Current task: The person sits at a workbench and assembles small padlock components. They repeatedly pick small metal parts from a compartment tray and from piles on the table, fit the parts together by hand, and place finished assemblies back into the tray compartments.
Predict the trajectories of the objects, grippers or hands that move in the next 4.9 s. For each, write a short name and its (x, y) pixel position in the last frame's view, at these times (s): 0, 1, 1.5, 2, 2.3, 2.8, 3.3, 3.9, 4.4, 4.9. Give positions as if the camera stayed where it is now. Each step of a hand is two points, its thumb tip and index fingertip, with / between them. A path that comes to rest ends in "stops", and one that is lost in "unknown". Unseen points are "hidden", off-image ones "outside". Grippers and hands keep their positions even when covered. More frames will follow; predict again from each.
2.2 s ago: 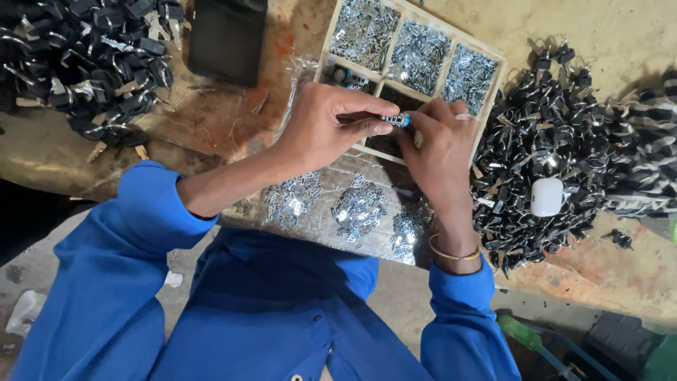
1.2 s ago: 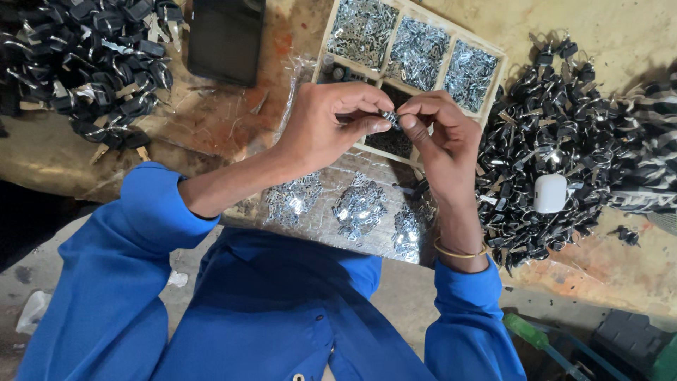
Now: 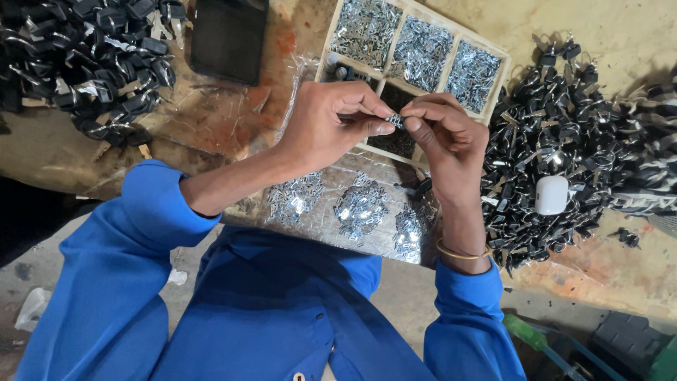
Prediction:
small metal lock cylinder with blue end: (395, 121) (395, 122) (393, 122) (395, 121) (398, 121) (395, 119) (396, 115) (323, 187) (275, 232) (313, 251)
left hand: (389, 126)/(387, 115) (389, 130)/(388, 117) (389, 127)/(387, 116) (387, 128)/(387, 117) (389, 127)/(389, 116) (389, 124)/(387, 114) (385, 121)/(381, 110) (311, 197)/(305, 180) (268, 244)/(263, 226) (306, 264)/(307, 252)
right hand: (405, 123)/(407, 112) (410, 121)/(409, 112) (403, 124)/(397, 109) (409, 123)/(404, 111) (415, 120)/(407, 110) (406, 122)/(397, 105) (425, 194)/(427, 182) (334, 247)/(345, 241) (306, 262)/(320, 235) (355, 260)/(356, 260)

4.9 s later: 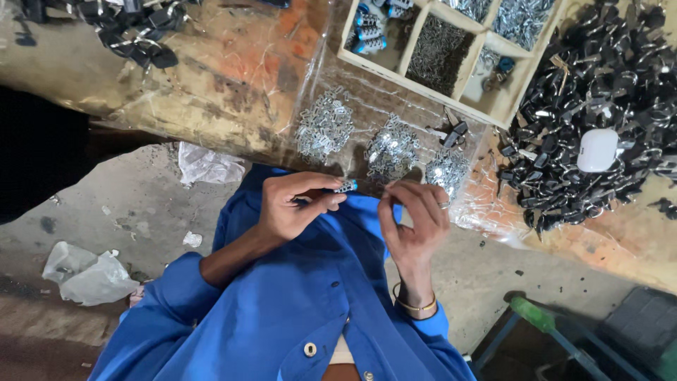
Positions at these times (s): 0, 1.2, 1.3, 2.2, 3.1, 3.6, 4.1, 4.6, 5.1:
small metal lock cylinder with blue end: (344, 185) (336, 176) (336, 177) (366, 209) (359, 194) (363, 195) (368, 211) (360, 199) (357, 194)
left hand: (335, 198)/(337, 185) (326, 188)/(327, 172) (327, 189)/(327, 171) (358, 221)/(359, 211) (350, 203)/(350, 189) (355, 207)/(355, 191) (358, 223)/(361, 212) (350, 210)/(350, 195) (348, 203)/(347, 189)
right hand: (388, 193)/(390, 190) (352, 196)/(356, 181) (356, 198)/(358, 190) (401, 207)/(402, 191) (397, 212)/(407, 210) (370, 205)/(385, 196) (371, 222)/(377, 214) (393, 211)/(414, 194) (392, 215)/(397, 211)

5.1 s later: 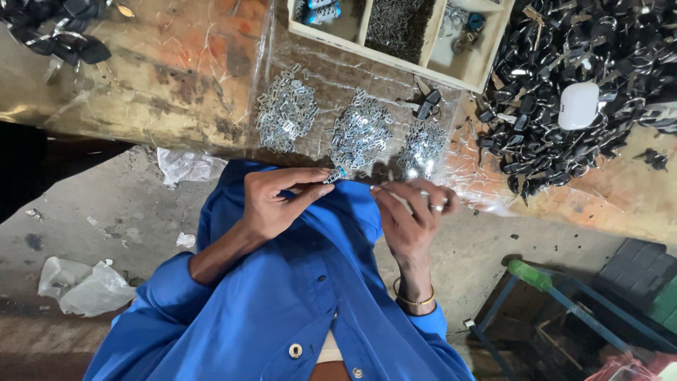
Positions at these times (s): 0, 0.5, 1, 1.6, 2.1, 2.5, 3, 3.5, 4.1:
small metal lock cylinder with blue end: (333, 176) (335, 174) (291, 160) (282, 155) (301, 164) (304, 162) (295, 157) (314, 163) (335, 186)
left hand: (325, 186)/(322, 171) (328, 189)/(326, 172) (282, 175)/(280, 159) (275, 173)/(271, 158) (297, 177)/(292, 161) (293, 178)/(292, 163) (288, 172)/(282, 156) (309, 180)/(304, 162) (322, 198)/(334, 186)
right hand: (373, 193)/(376, 189) (342, 185)/(351, 176) (308, 179)/(314, 145) (305, 174)/(310, 147) (315, 173)/(311, 162) (307, 178)/(313, 157) (317, 180)/(313, 174) (321, 177)/(334, 154) (332, 205)/(344, 189)

